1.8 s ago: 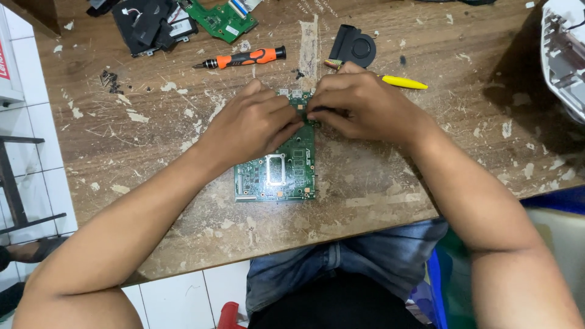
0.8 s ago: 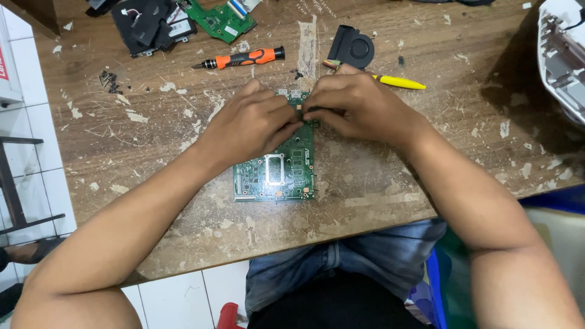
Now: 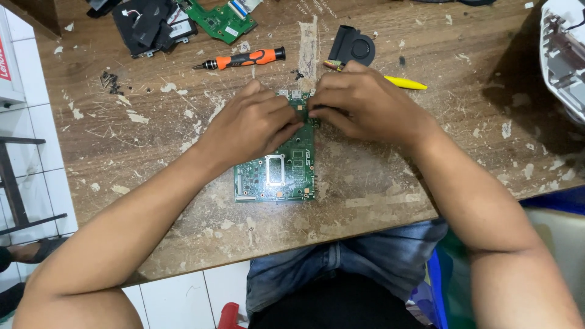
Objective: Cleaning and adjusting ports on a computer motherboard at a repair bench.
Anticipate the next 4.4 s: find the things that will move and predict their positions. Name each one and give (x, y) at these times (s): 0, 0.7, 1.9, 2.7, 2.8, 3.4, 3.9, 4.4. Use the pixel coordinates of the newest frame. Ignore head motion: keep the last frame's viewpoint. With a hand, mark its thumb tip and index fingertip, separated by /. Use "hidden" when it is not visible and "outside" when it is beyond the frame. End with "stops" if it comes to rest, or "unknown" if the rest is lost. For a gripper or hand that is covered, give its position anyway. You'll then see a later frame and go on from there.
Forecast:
right hand: (310, 113)/(312, 114) (309, 115)/(307, 116) (306, 113)/(304, 109) (306, 114)/(304, 110) (312, 112)/(312, 110) (307, 118)/(305, 118) (306, 123)/(300, 122) (311, 123)/(305, 122)

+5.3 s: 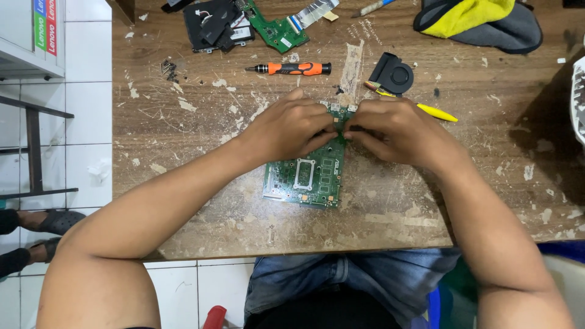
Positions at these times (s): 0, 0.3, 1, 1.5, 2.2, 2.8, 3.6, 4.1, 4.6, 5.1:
right hand: (348, 137)/(346, 133) (348, 138)/(345, 134) (347, 132)/(342, 130) (350, 125)/(346, 120) (350, 125)/(346, 123) (346, 129)/(344, 126) (349, 130)/(345, 126) (347, 136)/(347, 132) (345, 135)/(344, 131) (346, 127)/(343, 124)

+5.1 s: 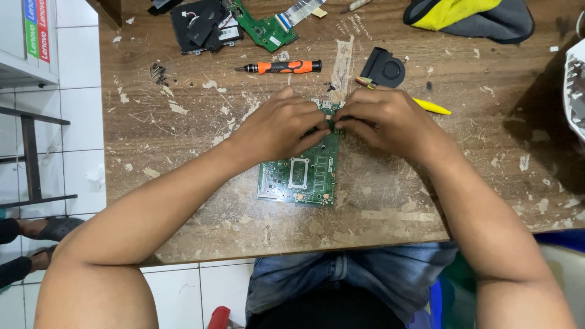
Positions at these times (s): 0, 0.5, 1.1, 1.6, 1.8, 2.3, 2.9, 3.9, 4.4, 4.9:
left hand: (324, 135)/(319, 132) (323, 135)/(319, 132) (324, 135)/(318, 132) (323, 135)/(318, 133) (323, 135)/(318, 132) (306, 110)/(312, 107) (301, 120)/(312, 105) (313, 118)/(317, 111) stops
right hand: (338, 124)/(335, 121) (338, 130)/(335, 127) (335, 128)/(334, 124) (340, 130)/(338, 127) (334, 131)/(333, 127) (340, 116)/(335, 113) (335, 122)/(332, 120) (333, 125)/(331, 124) (328, 126)/(328, 127) (323, 129)/(323, 128)

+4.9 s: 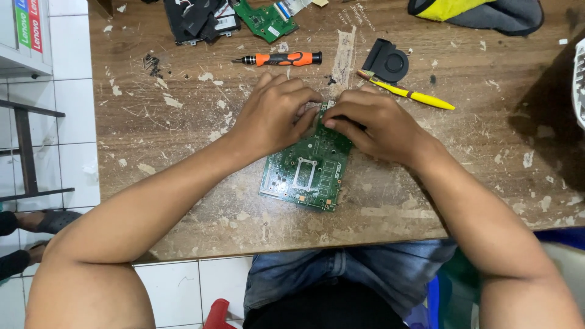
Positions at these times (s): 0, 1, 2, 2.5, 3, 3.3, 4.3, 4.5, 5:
right hand: (323, 124)/(323, 123) (325, 128)/(328, 131) (320, 131)/(317, 130) (328, 129)/(334, 134) (329, 131)/(331, 136) (330, 125)/(335, 128) (333, 120)/(334, 125) (337, 121)/(341, 126) (327, 115)/(323, 114)

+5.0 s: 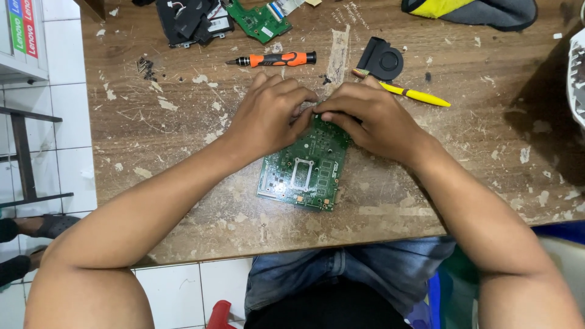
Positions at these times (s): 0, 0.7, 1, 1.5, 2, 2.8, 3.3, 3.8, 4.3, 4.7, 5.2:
right hand: (323, 115)/(319, 114) (325, 117)/(323, 117) (337, 109)/(341, 114) (331, 115)/(332, 116) (332, 118)/(331, 119) (327, 116)/(327, 118) (340, 110)/(350, 115) (335, 117)/(339, 121) stops

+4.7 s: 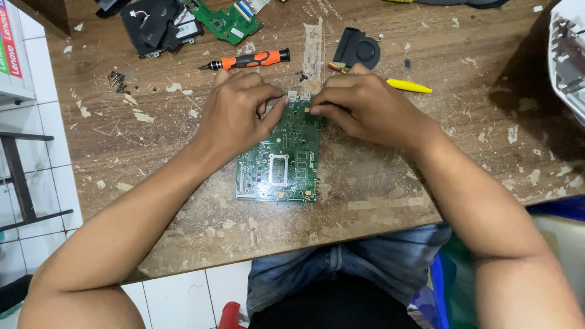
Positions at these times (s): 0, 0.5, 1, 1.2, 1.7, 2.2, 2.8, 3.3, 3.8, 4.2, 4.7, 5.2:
left hand: (283, 101)/(283, 99) (284, 102)/(282, 100) (282, 102)/(284, 97) (282, 104)/(285, 99) (283, 105)/(285, 101) (284, 104)/(285, 100) (284, 104)/(285, 101) (284, 105)/(285, 101) (313, 114)/(309, 108) (572, 310)/outside (572, 249)/(519, 259) (577, 327)/(538, 299)
right hand: (312, 112)/(313, 116) (313, 114)/(315, 117) (308, 125)/(310, 127) (312, 121)/(317, 125) (307, 127)/(310, 130) (300, 129)/(298, 129) (296, 131)/(296, 131) (298, 127)/(297, 124) (304, 120)/(311, 124) (303, 125)/(308, 120) (300, 116)/(306, 117) (301, 113)/(305, 114)

